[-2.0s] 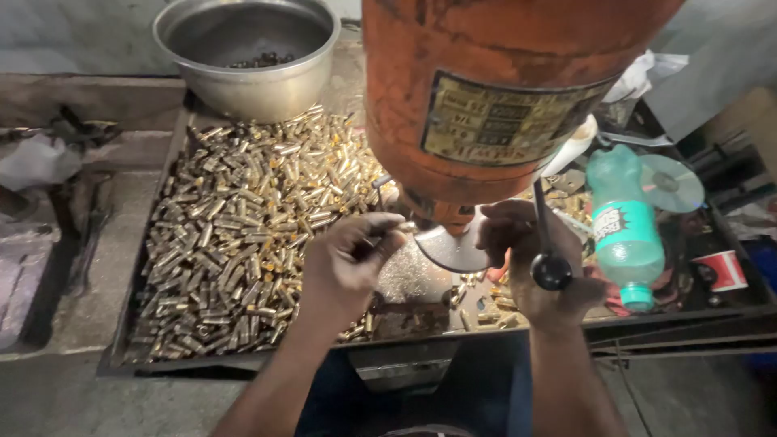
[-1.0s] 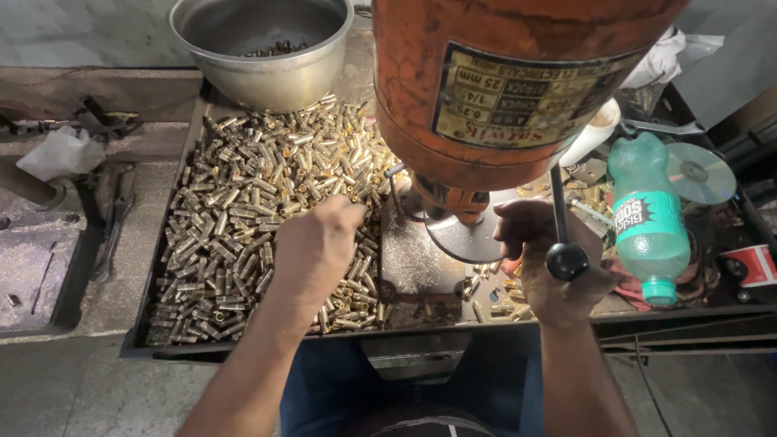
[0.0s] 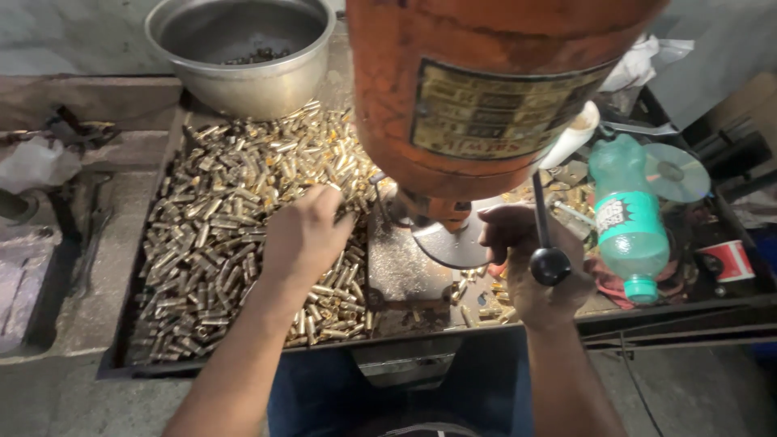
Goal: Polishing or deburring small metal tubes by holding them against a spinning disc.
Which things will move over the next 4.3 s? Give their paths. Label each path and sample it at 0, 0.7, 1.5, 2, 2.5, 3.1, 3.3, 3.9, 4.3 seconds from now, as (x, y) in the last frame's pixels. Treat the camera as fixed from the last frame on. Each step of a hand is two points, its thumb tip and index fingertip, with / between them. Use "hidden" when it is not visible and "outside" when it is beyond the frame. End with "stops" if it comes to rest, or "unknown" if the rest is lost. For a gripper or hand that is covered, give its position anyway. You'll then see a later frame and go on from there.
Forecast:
feed lever with black ball knob: (549, 265) (551, 266) (540, 264) (513, 249) (547, 265) (546, 263) (545, 264) (545, 264) (533, 264)
small brass tube: hidden (331, 169) (411, 233) (409, 233) (395, 221) hidden hidden hidden hidden
left hand: (343, 211)/(336, 211) (331, 183)/(331, 161) (406, 242)/(404, 227) (404, 245)/(401, 224) (390, 236)/(388, 222) (303, 219)/(308, 222) (320, 224)/(324, 215) (406, 244)/(401, 225) (408, 241)/(403, 226)
right hand: (606, 291)/(492, 215) (597, 287)/(495, 215) (575, 269)/(496, 212) (522, 254)/(500, 211) (596, 285)/(499, 210) (597, 278)/(499, 211) (597, 281)/(497, 211) (598, 288)/(494, 209) (565, 269)/(502, 201)

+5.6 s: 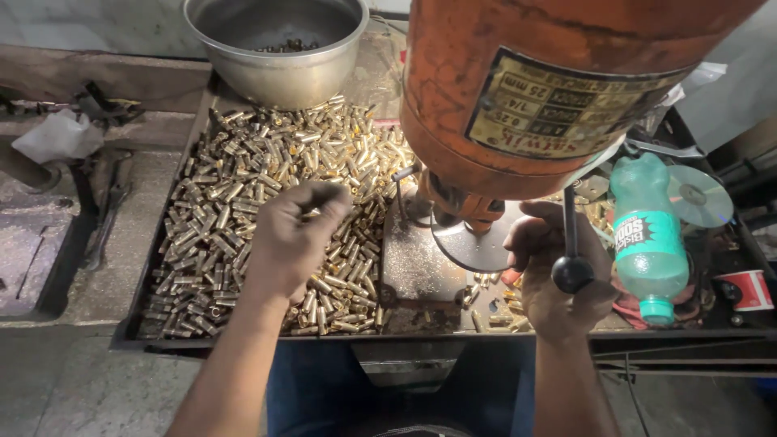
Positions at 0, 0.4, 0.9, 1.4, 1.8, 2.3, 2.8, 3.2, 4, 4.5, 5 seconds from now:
feed lever with black ball knob: (572, 273) (570, 274) (569, 272) (570, 271) (545, 262) (529, 249) (568, 270) (567, 272) (565, 273) (542, 264) (526, 251)
small brass tube: hidden hidden hidden hidden hidden hidden hidden hidden (418, 228) (432, 231) (433, 232)
left hand: (341, 200)/(340, 196) (344, 214)/(347, 213) (368, 216)/(364, 212) (426, 235)/(422, 219) (432, 236)/(425, 220) (431, 237)/(425, 222) (340, 190)/(343, 190) (340, 227)/(333, 226) (412, 239)/(407, 226) (428, 238)/(422, 221) (428, 239)/(422, 223)
right hand: (622, 301)/(531, 206) (620, 304)/(528, 207) (626, 299)/(528, 205) (626, 301)/(527, 204) (562, 264)/(528, 207) (541, 248)/(529, 206) (618, 300)/(529, 205) (614, 300)/(527, 207) (615, 301)/(528, 207) (560, 267)/(527, 207) (540, 251)/(524, 214)

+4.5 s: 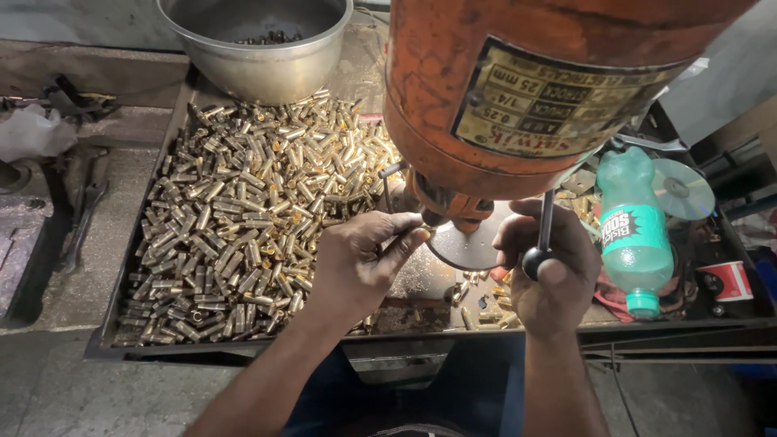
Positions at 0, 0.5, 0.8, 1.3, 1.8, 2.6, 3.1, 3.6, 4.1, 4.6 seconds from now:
feed lever with black ball knob: (538, 261) (521, 248) (558, 271) (562, 268) (559, 270) (557, 270) (529, 256) (558, 272) stops
left hand: (422, 237)/(416, 220) (422, 238)/(416, 222) (410, 234)/(410, 214) (346, 212)/(342, 200) (337, 231)/(335, 232) (416, 239)/(415, 222) (422, 239)/(416, 224) (416, 241)/(416, 223) (327, 198)/(330, 198) (314, 245)/(306, 237)
right hand: (556, 265)/(522, 204) (535, 248)/(519, 211) (609, 299)/(523, 206) (609, 294)/(523, 202) (610, 296)/(523, 206) (606, 298)/(517, 206) (542, 257)/(522, 209) (611, 298)/(522, 207) stops

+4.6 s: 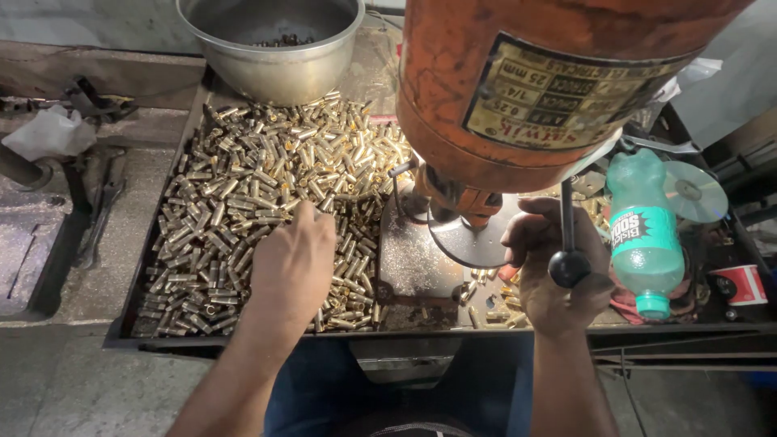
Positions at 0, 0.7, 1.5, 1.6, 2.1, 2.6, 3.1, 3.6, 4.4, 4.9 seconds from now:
feed lever with black ball knob: (567, 267) (567, 269) (535, 253) (534, 252) (564, 266) (567, 267) (565, 265) (563, 266) (544, 261) (531, 250)
small brass tube: hidden (427, 226) (435, 230) (435, 230) (368, 198) hidden hidden hidden hidden hidden
left hand: (321, 241)/(314, 234) (427, 236)/(422, 218) (430, 236)/(423, 219) (430, 237)/(423, 220) (358, 200)/(363, 201) (355, 245)/(353, 243) (341, 252)/(341, 255) (372, 256)/(370, 246) (426, 235)/(422, 218) (426, 235)/(422, 218)
right hand: (621, 295)/(529, 205) (621, 295)/(526, 207) (550, 255)/(533, 206) (550, 255)/(533, 206) (608, 280)/(531, 205) (606, 279)/(533, 206) (608, 282)/(532, 210) (607, 282)/(529, 206) (563, 263)/(527, 207) (546, 250)/(526, 207)

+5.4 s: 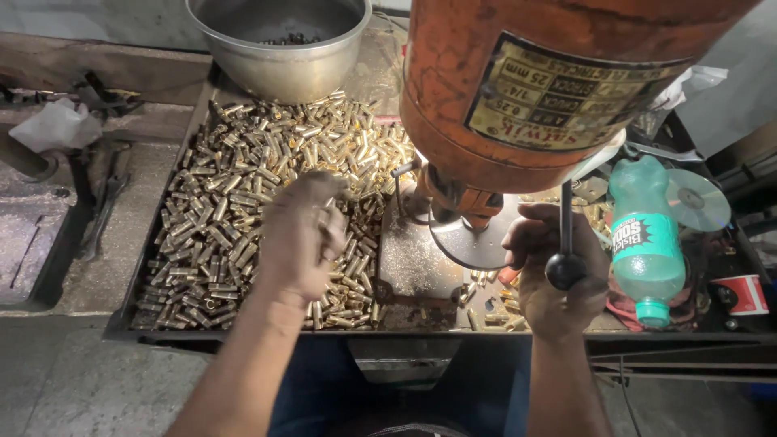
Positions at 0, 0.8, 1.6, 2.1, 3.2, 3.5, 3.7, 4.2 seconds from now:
feed lever with black ball knob: (563, 269) (565, 270) (549, 265) (538, 256) (569, 270) stops
left hand: (330, 181)/(334, 181) (346, 209)/(345, 204) (433, 236)/(429, 219) (433, 237)/(428, 220) (287, 171)/(293, 172) (321, 209)/(320, 192) (299, 208)/(311, 208) (385, 221)/(380, 218)
right hand: (615, 290)/(531, 209) (614, 294)/(529, 211) (568, 265)/(530, 209) (550, 256)/(530, 211) (616, 295)/(533, 212) stops

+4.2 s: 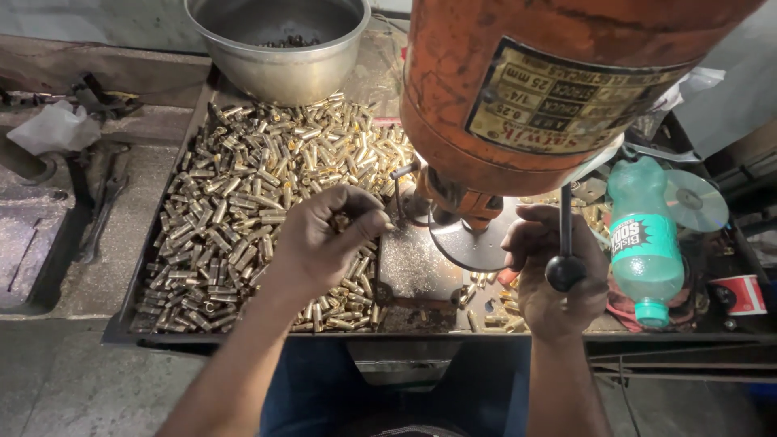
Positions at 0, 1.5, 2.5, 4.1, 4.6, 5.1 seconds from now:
feed lever with black ball knob: (563, 271) (559, 271) (569, 265) (592, 277) stops
small brass tube: (388, 225) (437, 230) hidden hidden hidden hidden
left hand: (384, 222)/(379, 219) (431, 236)/(426, 222) outside (324, 141)/(322, 138) (328, 141)/(324, 137) (341, 140)/(322, 135)
right hand: (614, 294)/(528, 210) (569, 263)/(530, 215) (624, 273)/(536, 207) unknown

